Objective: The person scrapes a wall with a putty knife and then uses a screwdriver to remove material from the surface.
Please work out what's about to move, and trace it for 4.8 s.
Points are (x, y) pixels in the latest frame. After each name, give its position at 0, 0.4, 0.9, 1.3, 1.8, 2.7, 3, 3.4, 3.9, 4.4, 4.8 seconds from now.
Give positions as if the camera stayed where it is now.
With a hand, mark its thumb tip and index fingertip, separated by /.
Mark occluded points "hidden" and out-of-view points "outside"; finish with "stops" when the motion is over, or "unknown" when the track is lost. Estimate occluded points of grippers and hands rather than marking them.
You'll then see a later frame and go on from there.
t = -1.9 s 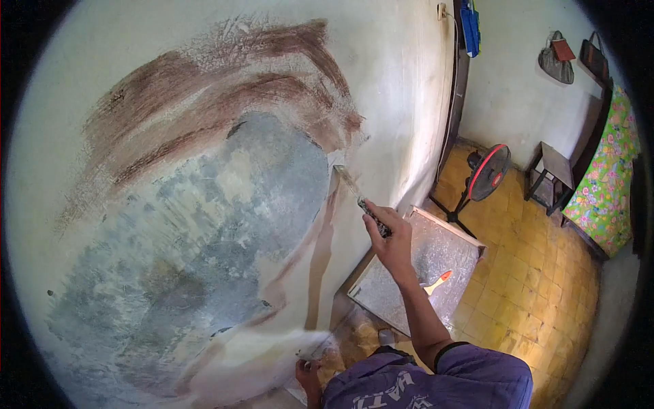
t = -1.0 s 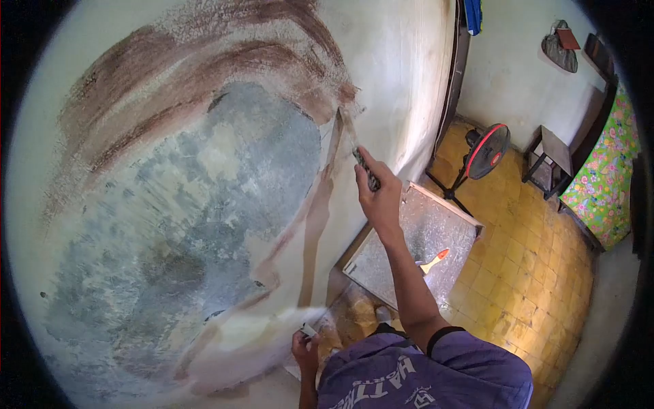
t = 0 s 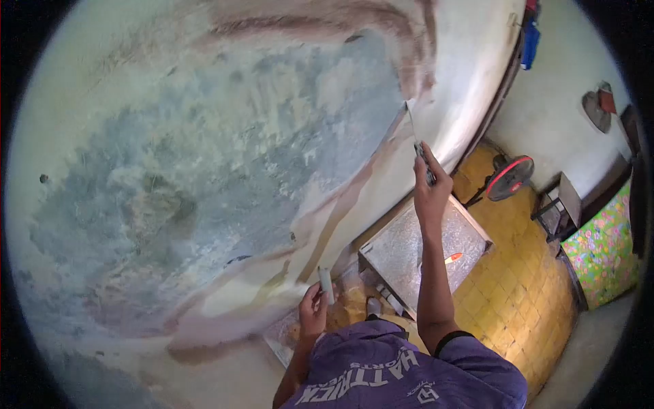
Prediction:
putty knife with paint-speckled dark handle: (418, 147) (418, 137) (428, 137) (433, 136) (432, 137) (402, 174) (411, 154) (429, 131) (419, 135) (440, 116) (437, 124)
scraper with light gray handle: (326, 285) (318, 305) (302, 297) (324, 294) (336, 277) (320, 294) (307, 310) (290, 316) (285, 313) (268, 257) (341, 270)
left hand: (327, 294)/(324, 282) (321, 313)/(317, 305) (307, 303)/(304, 298) (328, 301)/(323, 292) (339, 284)/(334, 271) (322, 302)/(319, 291) (308, 318)/(307, 307) (292, 323)/(288, 310) (285, 316)/(284, 307) (273, 263)/(253, 243) (344, 278)/(341, 269)
right hand: (417, 159)/(422, 144) (419, 150)/(424, 136) (429, 149)/(433, 136) (434, 149)/(437, 134) (435, 150)/(438, 137) (407, 189)/(408, 174) (408, 169)/(414, 152) (422, 143)/(430, 129) (417, 147)/(423, 129) (439, 129)/(442, 113) (435, 137)/(439, 119)

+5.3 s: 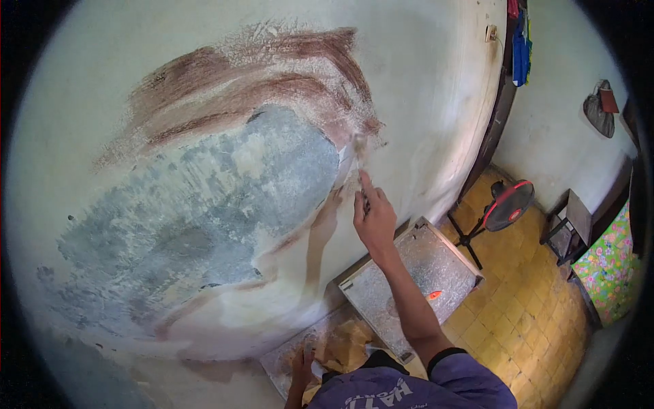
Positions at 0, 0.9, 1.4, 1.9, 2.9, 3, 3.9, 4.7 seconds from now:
putty knife with paint-speckled dark handle: (363, 176) (356, 186) (364, 166) (352, 186) (351, 160) (343, 148) (366, 171) (347, 179)
scraper with light gray handle: (308, 348) (311, 346) (312, 346) (307, 345) (310, 341) (312, 340) (321, 340) (301, 340)
left hand: (311, 355)/(307, 349) (311, 347)/(312, 346) (313, 346)/(316, 344) (306, 345)/(308, 342) (309, 347)/(311, 344) (313, 347)/(312, 342) (321, 343)/(324, 340) (300, 343)/(305, 344)
right hand: (359, 198)/(363, 173) (359, 206)/(358, 182) (362, 184)/(367, 161) (356, 205)/(356, 181) (356, 180)/(342, 158) (354, 176)/(340, 154) (374, 193)/(361, 170) (346, 195)/(351, 171)

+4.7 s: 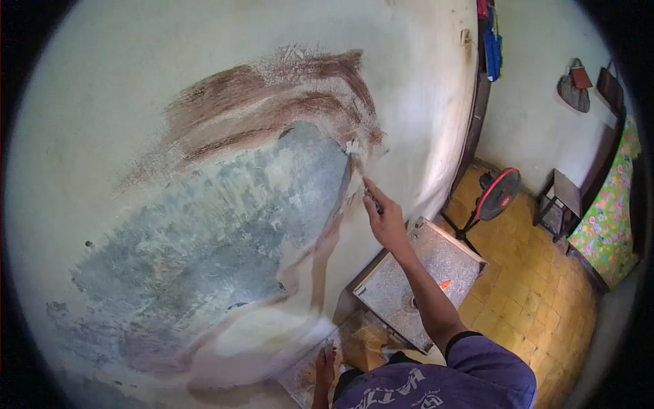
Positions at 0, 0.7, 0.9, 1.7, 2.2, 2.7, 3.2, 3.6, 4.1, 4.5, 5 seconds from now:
putty knife with paint-speckled dark handle: (366, 184) (381, 184) (385, 269) (382, 217) (369, 172) (378, 184) (377, 174) (365, 168) (370, 177) (376, 186) (371, 181)
scraper with light gray handle: (329, 348) (327, 341) (329, 335) (313, 337) (318, 339) (321, 332) (316, 334) (315, 332) (310, 338) stops
left hand: (329, 350)/(333, 351) (328, 343)/(333, 344) (328, 338)/(334, 339) (313, 339)/(319, 342) (318, 338)/(324, 341) (322, 333)/(328, 334) (318, 337)/(323, 339) (315, 334)/(321, 336) (311, 339)/(316, 340) stops
right hand: (367, 198)/(368, 176) (380, 190)/(381, 178) (380, 279)/(386, 266) (385, 232)/(389, 217) (370, 185)/(374, 172) (380, 195)/(384, 184) (380, 186)/(383, 175) (367, 181)/(370, 169) (373, 187)/(376, 175) (379, 196)/(382, 186) (374, 189)/(379, 186)

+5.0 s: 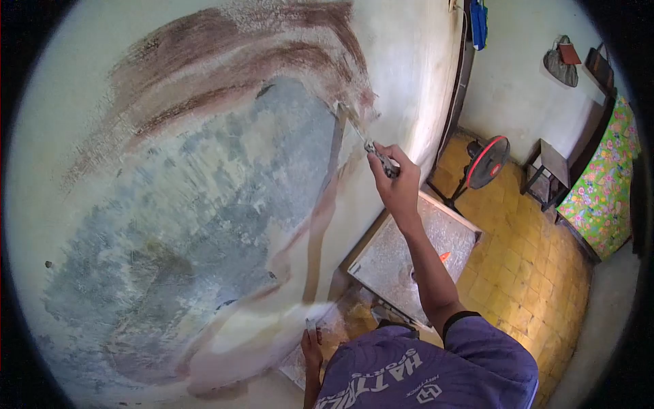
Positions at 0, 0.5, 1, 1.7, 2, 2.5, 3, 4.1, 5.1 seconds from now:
putty knife with paint-speckled dark handle: (369, 146) (365, 157) (375, 139) (367, 151) (370, 148) (361, 164) (373, 147) (365, 160) (369, 143)
scraper with light gray handle: (311, 327) (315, 329) (310, 331) (314, 331) (312, 333) (312, 335) (314, 331) (316, 328) (319, 317)
left hand: (312, 330)/(319, 331) (315, 333)/(321, 332) (311, 335)/(318, 335) (314, 334)/(321, 335) (313, 336)/(321, 336) (311, 337)/(318, 339) (314, 335)/(320, 335) (314, 333)/(319, 332) (318, 318)/(325, 318)
right hand: (374, 155)/(378, 152) (371, 158)/(375, 160) (376, 149)/(380, 149) (369, 154)/(376, 157) (372, 152)/(377, 155) (366, 168)/(372, 170) (374, 155)/(378, 159) (370, 174)/(370, 162) (373, 154)/(377, 144)

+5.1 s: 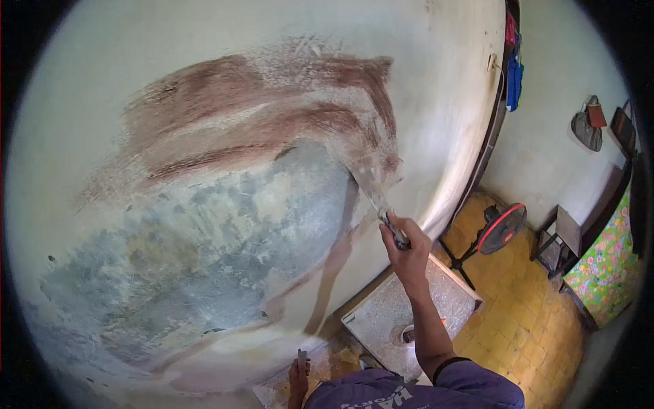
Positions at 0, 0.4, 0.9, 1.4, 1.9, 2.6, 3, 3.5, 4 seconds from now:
putty knife with paint-speckled dark handle: (383, 215) (384, 217) (378, 231) (388, 208) (390, 216) (378, 223) (389, 207) (369, 260) (389, 230)
scraper with light gray handle: (302, 359) (300, 361) (303, 362) (306, 364) (300, 365) (297, 364) (299, 365) (284, 370) (283, 370)
left hand: (301, 360)/(308, 361) (299, 362)/(306, 364) (303, 362)/(308, 365) (305, 367)/(311, 369) (301, 365)/(306, 368) (297, 364)/(303, 368) (299, 365)/(305, 370) (285, 371)/(291, 373) (283, 371)/(289, 371)
right hand: (384, 227)/(390, 217) (385, 231)/(390, 226) (381, 240)/(386, 234) (387, 219)/(392, 212) (388, 226)/(393, 220) (378, 234)/(385, 226) (387, 218)/(395, 212) (374, 280)/(380, 261) (392, 244)/(397, 235)

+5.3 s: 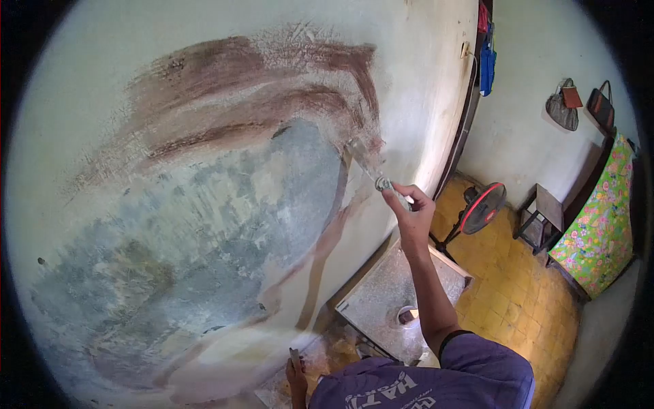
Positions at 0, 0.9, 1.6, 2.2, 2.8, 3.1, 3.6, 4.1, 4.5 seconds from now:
putty knife with paint-speckled dark handle: (382, 183) (381, 162) (367, 209) (373, 197) (393, 182) (345, 161) (231, 216) (197, 226) (229, 215)
scraper with light gray handle: (295, 358) (293, 361) (291, 359) (288, 356) (290, 359) (288, 358) (284, 366) stops
left hand: (296, 360)/(302, 361) (294, 362)/(299, 364) (291, 359)/(297, 360) (287, 357)/(294, 358) (291, 360)/(296, 361) (289, 362)/(295, 363) stops
right hand: (387, 193)/(390, 189) (386, 175)/(390, 172) (373, 215)/(373, 221) (377, 208)/(382, 207) (399, 206)/(416, 191) (356, 196)/(385, 189) (225, 272)/(222, 281) (168, 265)/(174, 260) (201, 318)/(217, 251)

